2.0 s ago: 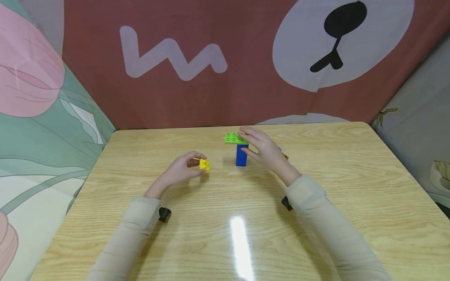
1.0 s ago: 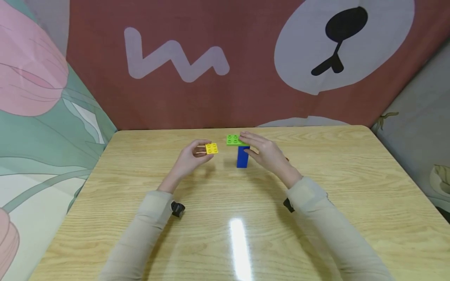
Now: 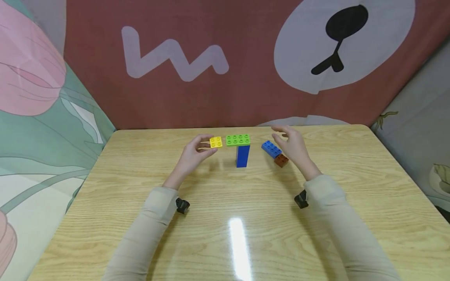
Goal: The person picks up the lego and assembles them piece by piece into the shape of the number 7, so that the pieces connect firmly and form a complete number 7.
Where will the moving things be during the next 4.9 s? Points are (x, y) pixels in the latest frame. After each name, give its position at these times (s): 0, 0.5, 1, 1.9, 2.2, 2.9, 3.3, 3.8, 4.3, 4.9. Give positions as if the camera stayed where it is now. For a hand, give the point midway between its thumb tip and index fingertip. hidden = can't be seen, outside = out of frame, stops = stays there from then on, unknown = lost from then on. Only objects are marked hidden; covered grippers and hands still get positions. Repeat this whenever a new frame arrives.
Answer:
light blue long lego brick: (271, 148) (270, 148) (271, 148) (268, 125) (254, 123) (232, 134) (228, 136) (228, 138) (224, 139) (223, 140)
right hand: (274, 132) (274, 145) (275, 150) (274, 128) (261, 124) (239, 132) (235, 135) (231, 136) (226, 140) (226, 140)

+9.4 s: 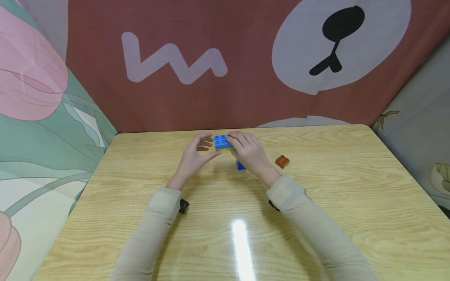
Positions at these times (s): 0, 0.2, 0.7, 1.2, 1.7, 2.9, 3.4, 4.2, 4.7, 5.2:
light blue long lego brick: (224, 142) (223, 142) (225, 141) (227, 139) (227, 140) (227, 139) (228, 139) (228, 139) (229, 138) (235, 139)
brown square lego brick: (282, 162) (282, 162) (282, 162) (282, 162) (282, 162) (284, 159) (280, 142) (250, 134) (247, 137) (246, 137)
green long lego plate: (231, 149) (231, 149) (234, 149) (242, 142) (243, 142) (243, 142) (243, 142) (243, 143) stops
left hand: (218, 144) (218, 143) (219, 141) (220, 140) (220, 139) (220, 138) (220, 138) (220, 138) (221, 136) (239, 144)
right hand: (231, 143) (230, 144) (233, 145) (258, 138) (274, 145) (283, 159) (280, 141) (250, 133) (247, 135) (247, 135)

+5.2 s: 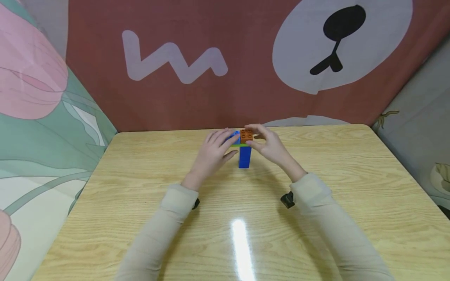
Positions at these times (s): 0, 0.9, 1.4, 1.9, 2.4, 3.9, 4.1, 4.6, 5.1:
yellow square lego plate: hidden hidden hidden hidden hidden (223, 145) (223, 146) (223, 154) (222, 160)
light blue long lego brick: (235, 138) (236, 132) (237, 133) (236, 134) (237, 133) (228, 138) (228, 140) (228, 148) (227, 153)
brown square lego brick: (247, 137) (247, 139) (247, 139) (247, 140) (247, 138) (245, 137) (245, 140) (244, 147) (242, 152)
green long lego plate: (240, 145) (244, 145) (244, 145) (244, 146) (244, 145) (239, 144) (239, 146) (239, 153) (237, 158)
dark blue lego column: (245, 158) (245, 158) (245, 158) (245, 158) (245, 158) (245, 165) (245, 168) (245, 175) (245, 179)
left hand: (239, 144) (242, 141) (243, 142) (243, 142) (242, 143) (221, 136) (221, 138) (220, 147) (219, 153)
right hand: (247, 134) (250, 140) (249, 141) (249, 141) (251, 138) (251, 140) (251, 143) (251, 152) (250, 155)

